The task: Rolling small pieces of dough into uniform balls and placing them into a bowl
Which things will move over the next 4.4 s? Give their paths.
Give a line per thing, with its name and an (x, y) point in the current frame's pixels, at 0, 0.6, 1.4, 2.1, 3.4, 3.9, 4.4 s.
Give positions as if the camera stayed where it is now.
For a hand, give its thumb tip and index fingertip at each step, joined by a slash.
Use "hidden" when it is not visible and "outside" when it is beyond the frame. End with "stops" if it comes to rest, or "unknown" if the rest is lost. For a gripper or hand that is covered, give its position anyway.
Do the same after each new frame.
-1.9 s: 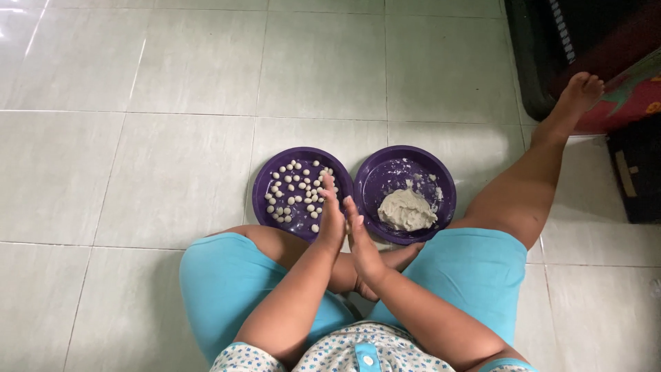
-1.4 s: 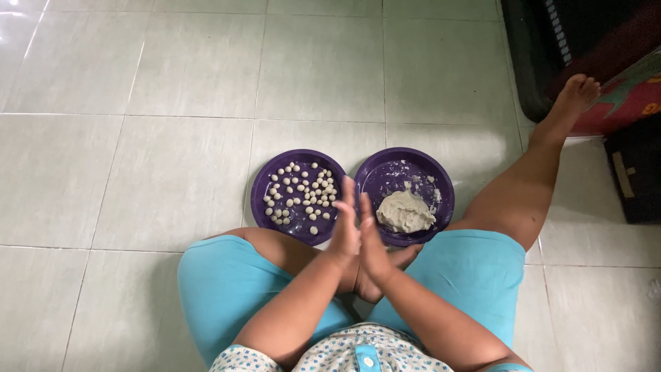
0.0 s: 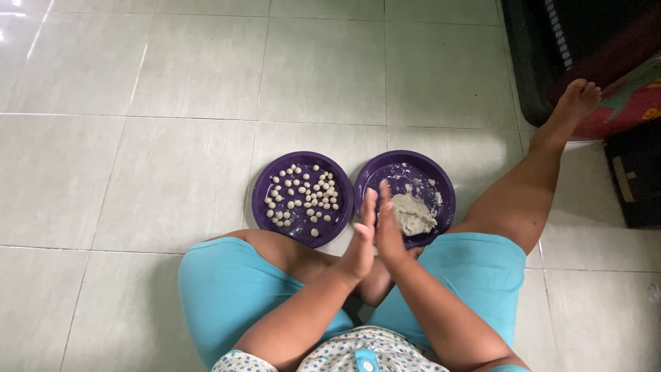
left hand: (356, 222)/(368, 189) (344, 211)/(355, 181) (343, 212)/(351, 182) (361, 223)/(369, 189) (338, 206)/(347, 176) (317, 209)/(323, 207) (363, 210)/(369, 203)
right hand: (389, 207)/(387, 187) (380, 207)/(382, 183) (392, 199)/(379, 172) (365, 222)/(354, 199) (374, 212)/(361, 194) (358, 191)/(349, 185) (398, 194)/(403, 184)

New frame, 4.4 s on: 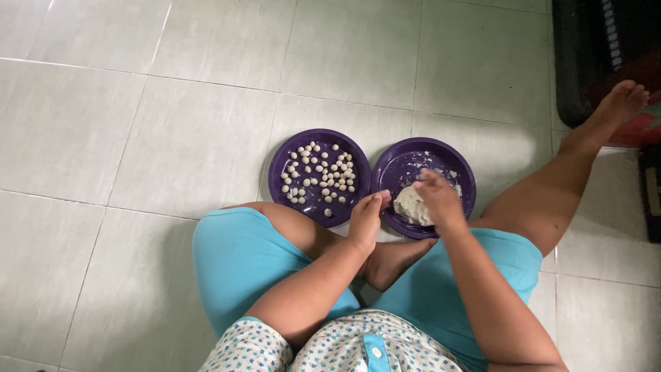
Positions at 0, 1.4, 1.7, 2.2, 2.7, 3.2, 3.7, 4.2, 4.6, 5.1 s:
small white dough piece: hidden hidden hidden hidden (433, 206) (414, 197) (407, 198) (402, 194) stops
left hand: (378, 195)/(385, 190) (388, 217)/(404, 197) (390, 221)/(405, 198) (389, 222)/(403, 198) (391, 221)/(406, 196) (384, 181)/(391, 168) (402, 196)/(402, 194) (396, 196)/(404, 190) (402, 190)/(401, 182) (393, 187)/(402, 186)
right hand: (415, 182)/(420, 173) (415, 206)/(416, 192) (416, 202)/(419, 205) (417, 207)/(416, 194) (423, 212)/(425, 206) (416, 192)/(410, 193) (409, 199)/(411, 195) (450, 192)/(447, 187) (413, 198)/(418, 198) (402, 193)/(407, 184)

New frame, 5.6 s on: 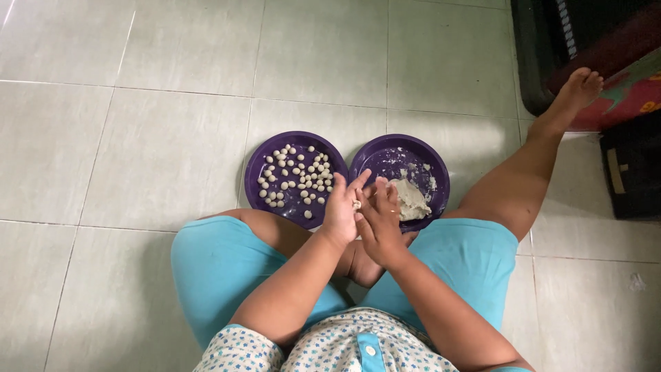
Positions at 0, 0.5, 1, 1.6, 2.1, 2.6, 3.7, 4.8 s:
left hand: (334, 173)/(367, 170) (354, 183)/(388, 169) (338, 186)/(359, 158) (353, 188)/(365, 162) (359, 212)/(370, 179) (338, 200)/(353, 166) (357, 208)/(362, 167) (366, 214)/(373, 175)
right hand: (360, 214)/(357, 193) (393, 182)/(388, 156) (378, 200)/(384, 166) (410, 185)/(406, 154) (390, 209)/(385, 176) (412, 190)/(410, 163) unknown

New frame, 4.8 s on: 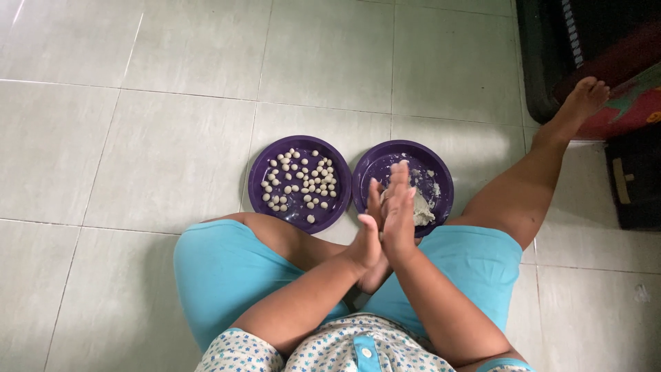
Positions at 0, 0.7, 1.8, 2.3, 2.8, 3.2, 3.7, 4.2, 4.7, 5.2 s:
left hand: (371, 216)/(379, 177) (343, 207)/(363, 170) (347, 204)/(362, 170) (353, 200)/(355, 165) (344, 194)/(352, 164) (353, 201)/(365, 168) (371, 201)/(349, 167) (292, 186)/(318, 185) (381, 195)/(376, 200) (397, 220)/(401, 208)
right hand: (404, 195)/(401, 170) (392, 203)/(388, 179) (401, 198)/(397, 175) (383, 210)/(375, 187) (380, 214)/(371, 191) (386, 204)/(382, 182) (386, 204)/(379, 181) (374, 164)/(351, 166) (406, 188)/(413, 186) (418, 210)/(421, 200)

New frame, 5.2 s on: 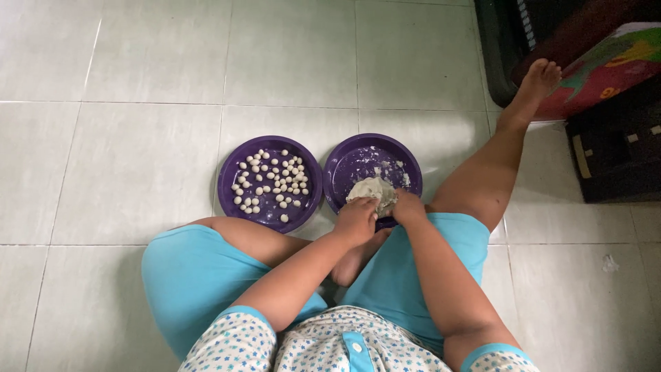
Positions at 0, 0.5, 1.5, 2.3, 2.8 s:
left hand: (374, 213)/(378, 201) (364, 225)/(380, 200) (305, 175)/(349, 168) (307, 187)/(336, 153) (309, 199)/(335, 160)
right hand: (396, 202)/(398, 191) (392, 202)/(394, 205) (333, 222)/(357, 218) (375, 187)/(361, 154) (382, 192)/(373, 158)

